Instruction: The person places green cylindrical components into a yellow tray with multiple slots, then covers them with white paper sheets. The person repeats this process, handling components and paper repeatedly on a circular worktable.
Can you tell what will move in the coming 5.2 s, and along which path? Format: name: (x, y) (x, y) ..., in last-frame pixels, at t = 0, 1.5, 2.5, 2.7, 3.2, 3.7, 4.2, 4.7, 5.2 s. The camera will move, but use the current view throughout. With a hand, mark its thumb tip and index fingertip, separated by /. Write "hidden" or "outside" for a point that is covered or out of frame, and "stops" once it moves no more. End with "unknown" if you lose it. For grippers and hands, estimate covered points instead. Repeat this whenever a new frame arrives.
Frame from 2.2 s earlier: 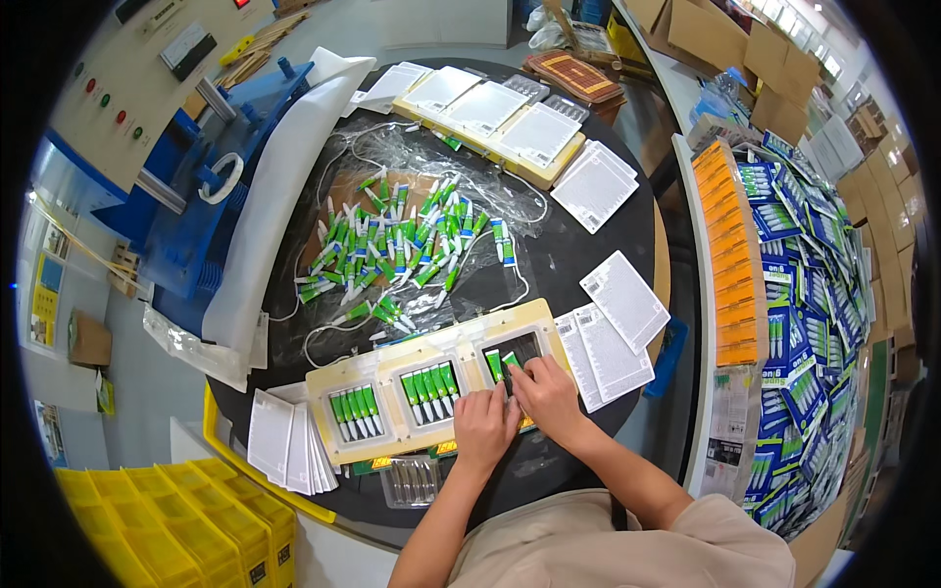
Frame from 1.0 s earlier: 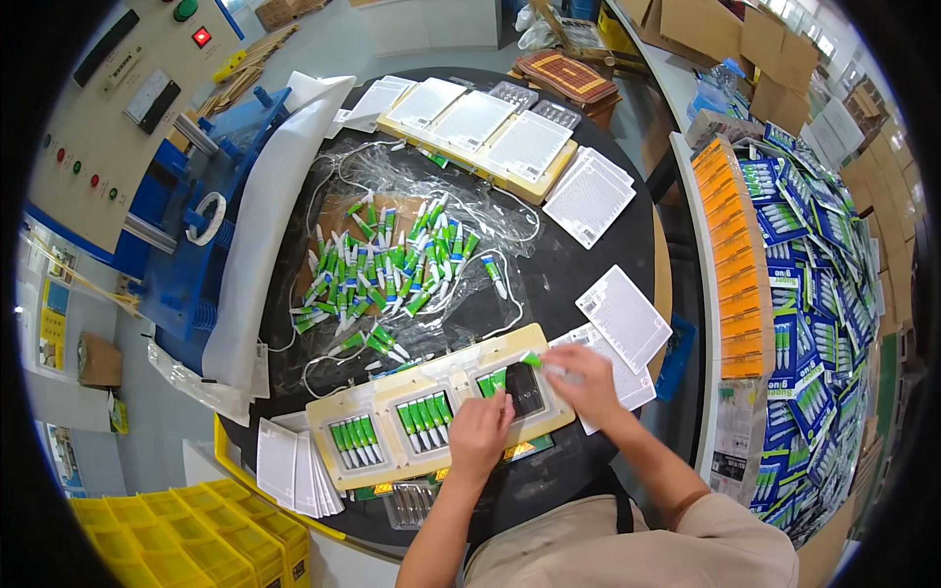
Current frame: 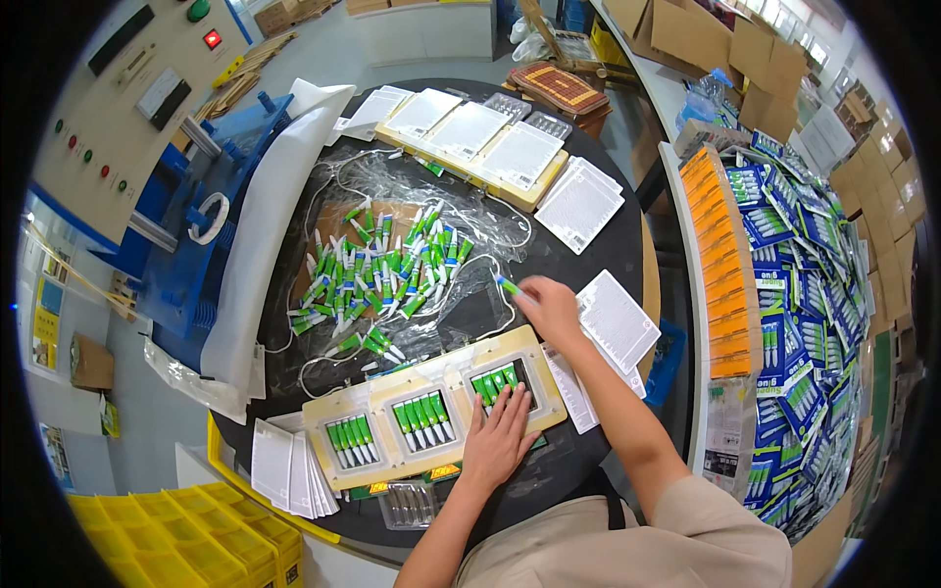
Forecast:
round black rotating worktable: (441, 309) (441, 309) (441, 309) (441, 309) (441, 309) (441, 309) (441, 309) (418, 289) (422, 297)
white backing card: (619, 319) (475, 392) (433, 420) stops
white backing card: (272, 462) (295, 467) (362, 443) (359, 438) (357, 441) (357, 430) stops
white backing card: (612, 375) (612, 375) (604, 351) (609, 343) (607, 349) (511, 372) (516, 361) stops
green glue tube: (509, 287) hidden (528, 377) (528, 377) (528, 377) hidden hidden hidden hidden
left hand: (537, 433)/(526, 394) (293, 502)/(295, 465) (412, 481)/(408, 464) (406, 479)/(401, 465) (466, 471)/(453, 434) (398, 472)/(375, 439) (390, 462)/(369, 430) (301, 534)/(315, 521) (405, 548)/(418, 535)
right hand: (515, 299)/(519, 292) (509, 422)/(490, 400) (597, 412)/(578, 371) (610, 416)/(587, 378) (625, 404)/(611, 382) (515, 444)/(506, 417) (525, 445)/(502, 400) (648, 292)/(639, 300) (613, 404)/(611, 401)

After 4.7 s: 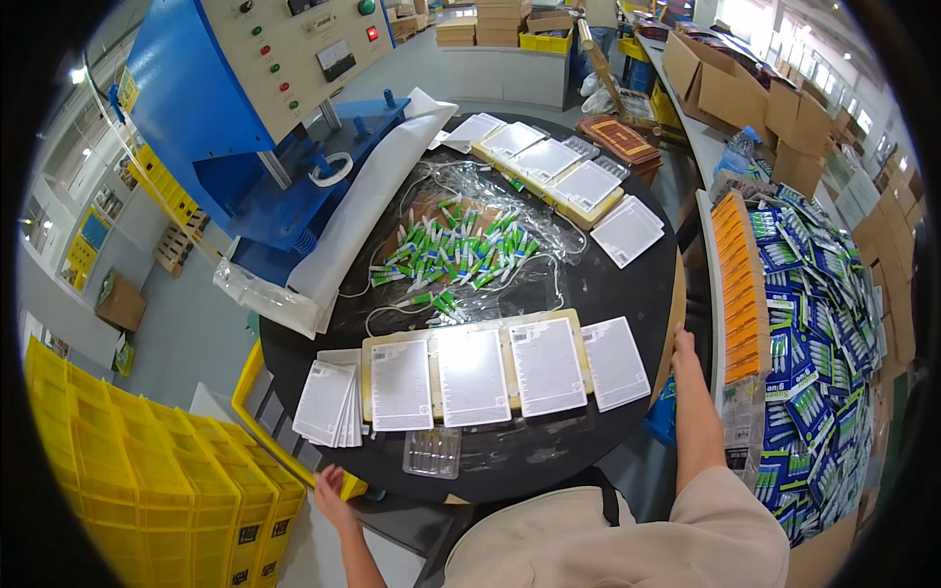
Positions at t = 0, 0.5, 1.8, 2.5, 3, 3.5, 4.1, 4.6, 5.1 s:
sealed glue pack with white back: (585, 185) (585, 185) (561, 321) hidden hidden hidden hidden hidden hidden
sealed glue pack with white back: (545, 159) (545, 159) (554, 317) hidden hidden hidden hidden hidden hidden
sealed glue pack with white back: (512, 141) (512, 141) (512, 141) (438, 391) (810, 413) hidden hidden hidden hidden
clear plastic blister: hidden (513, 449) (513, 449) (513, 449) (513, 449) (501, 445) (512, 430) (499, 441) (480, 365)
clear plastic blister: hidden (645, 234) (645, 234) (532, 360) (434, 449) (436, 447) (432, 456) stops
left hand: (314, 475)/(332, 468) (407, 526)/(423, 517) (315, 438)/(307, 446) (457, 407)/(464, 388) (446, 481)/(432, 468) (440, 483)/(435, 476) (436, 486)/(433, 487) (437, 487)/(437, 478) (434, 479)/(430, 476)
right hand: (677, 320)/(669, 329) (637, 393)/(636, 392) (578, 369)/(582, 360) (515, 432)/(502, 422) (813, 434)/(813, 427) (498, 485)/(501, 471) (527, 465)/(522, 454) (528, 463)/(518, 458) (491, 389)/(494, 384)

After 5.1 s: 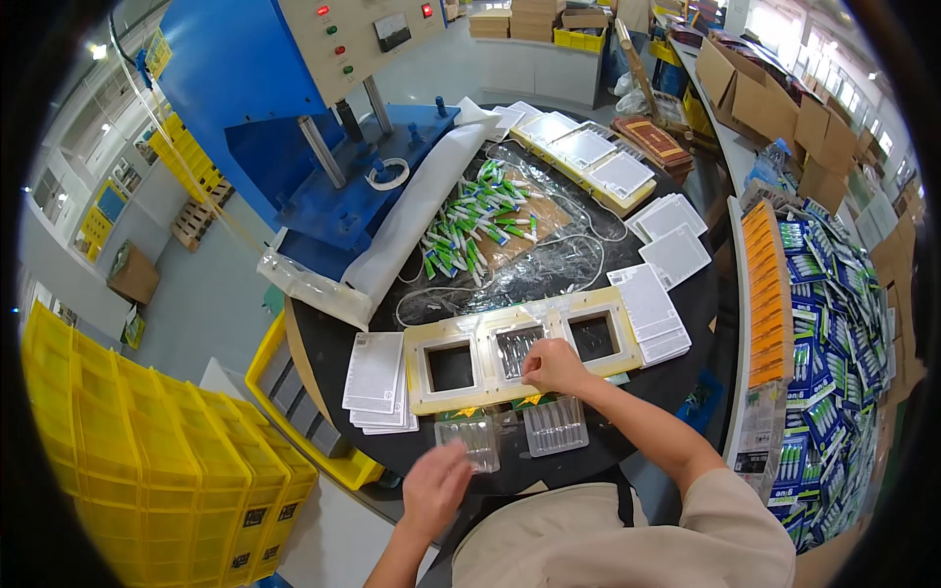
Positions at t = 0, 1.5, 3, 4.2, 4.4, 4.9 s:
clear plastic blister: (465, 442) (449, 365) stops
green glue tube: hidden (428, 256) (432, 364) stops
green glue tube: hidden (480, 272) (440, 362) stops
green glue tube: hidden hidden hidden (432, 267) (419, 287) (402, 364)
left hand: (467, 468)/(464, 464) (434, 285)/(435, 273) (446, 391)/(441, 378) (434, 287)/(438, 278) (425, 292)/(422, 283) (403, 376)/(398, 367)
right hand: (525, 378)/(528, 374) (493, 286)/(500, 288) (480, 332)/(471, 325) (472, 387)/(465, 365) (474, 396)/(465, 379) (468, 336)/(462, 320)

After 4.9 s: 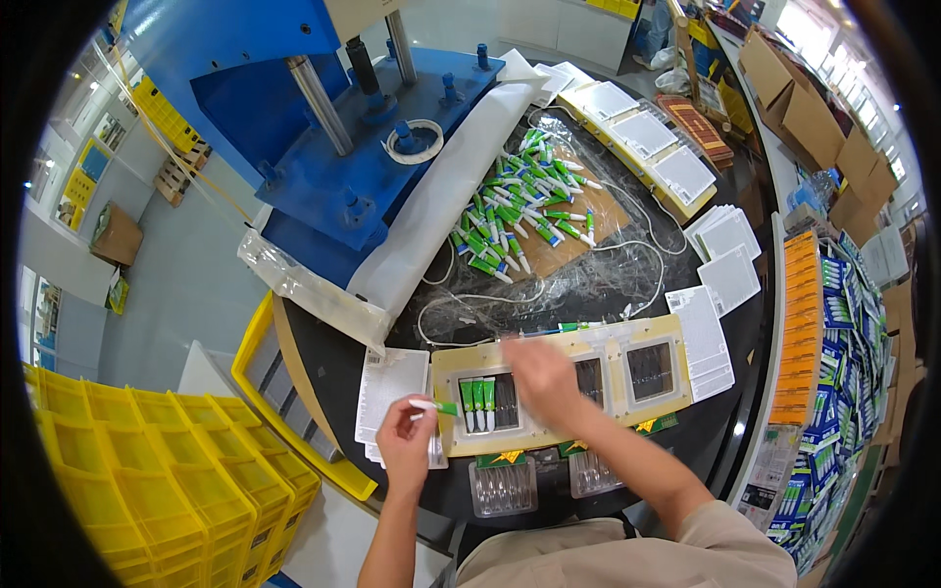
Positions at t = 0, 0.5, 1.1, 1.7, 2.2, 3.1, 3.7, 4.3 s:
green glue tube: (435, 407) (493, 412) (495, 391) (501, 399) stops
green glue tube: (542, 329) (544, 326) (513, 392) stops
green glue tube: hidden hidden hidden hidden (569, 308) (562, 381) stops
green glue tube: hidden hidden hidden hidden (491, 265) (491, 313) (579, 389) (575, 377)
green glue tube: hidden hidden hidden hidden hidden (554, 221) (630, 396) (591, 384)
left hand: (431, 411)/(423, 398) (494, 425)/(481, 414) (510, 435)/(501, 411) (508, 436)/(499, 400) (479, 272)/(488, 260) (476, 321)/(477, 305) (565, 403)/(566, 395) (568, 420)/(560, 398)
right hand: (512, 365)/(506, 347) (553, 339)/(557, 332) (519, 420)/(514, 402) (524, 374)/(522, 360) (574, 324)/(574, 308) (537, 236)/(543, 221) (617, 402)/(617, 394) (584, 395)/(581, 374)

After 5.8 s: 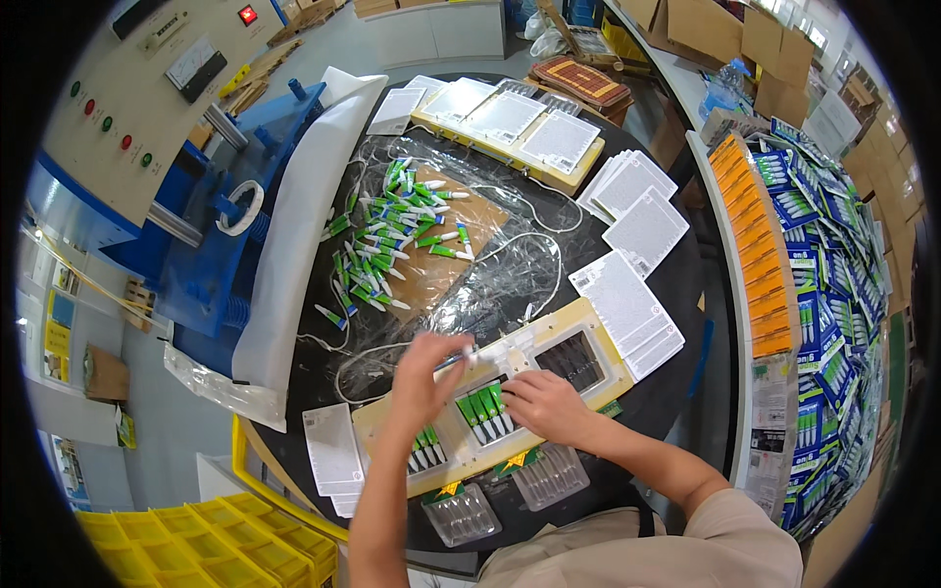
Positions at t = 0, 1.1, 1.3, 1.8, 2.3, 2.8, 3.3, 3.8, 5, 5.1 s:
green glue tube: (466, 353) (506, 388) (507, 392) (504, 390) (503, 388) (507, 393) stops
green glue tube: hidden hidden hidden hidden hidden (363, 296) (541, 366) (550, 376) (553, 367) (553, 367)
green glue tube: (331, 316) (331, 316) (331, 316) (331, 316) (331, 316) (329, 316) (314, 319) (432, 424) (564, 365) (563, 364)
left hand: (463, 365)/(469, 342) (484, 437)/(495, 412) (486, 437)/(495, 413) (486, 435)/(496, 412) (491, 438)/(505, 404) (339, 345)/(331, 321) (338, 319)/(330, 314) (421, 418)/(419, 412) (565, 399)/(573, 381) (567, 397)/(572, 379)
right hand: (517, 411)/(503, 395) (526, 421)/(513, 400) (524, 413)/(516, 396) (509, 403)/(515, 394) (514, 409)/(509, 391) (377, 305)/(385, 299) (549, 375)/(549, 360) (559, 383)/(545, 366) (586, 368)/(586, 355) (586, 367)/(587, 354)

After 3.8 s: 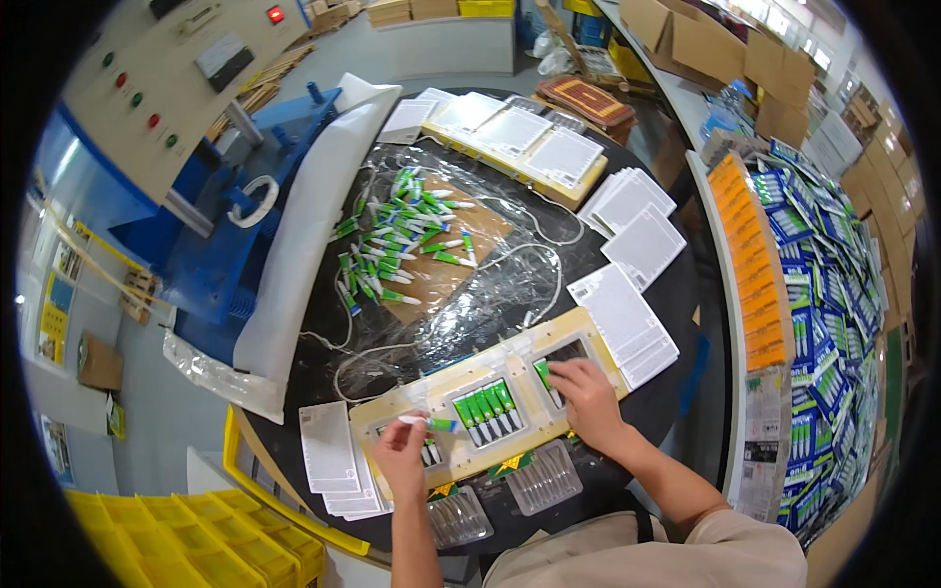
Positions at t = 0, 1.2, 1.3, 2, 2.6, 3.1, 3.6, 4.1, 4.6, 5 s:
green glue tube: (429, 423) (561, 370) stops
green glue tube: hidden hidden hidden (532, 316) (571, 332) (586, 361) stops
green glue tube: hidden hidden hidden hidden (406, 297) (584, 369) (574, 355) (572, 360) (595, 358) (574, 356)
left hand: (418, 419)/(416, 413) (561, 405)/(568, 388) (562, 404)/(568, 387) (499, 384)/(498, 361) (423, 311)/(426, 300) (590, 406)/(602, 387) (575, 396)/(576, 371) (573, 409)/(562, 368) (571, 419)/(554, 375) (570, 419)/(554, 375)
right hand: (556, 389)/(542, 372) (582, 376)/(583, 363) (582, 375)/(583, 362) (543, 335)/(540, 329) (583, 350)/(581, 337) (606, 381)/(607, 368) (590, 374)/(593, 362) (581, 377)/(585, 364) (604, 378)/(600, 360) (583, 391)/(578, 372)

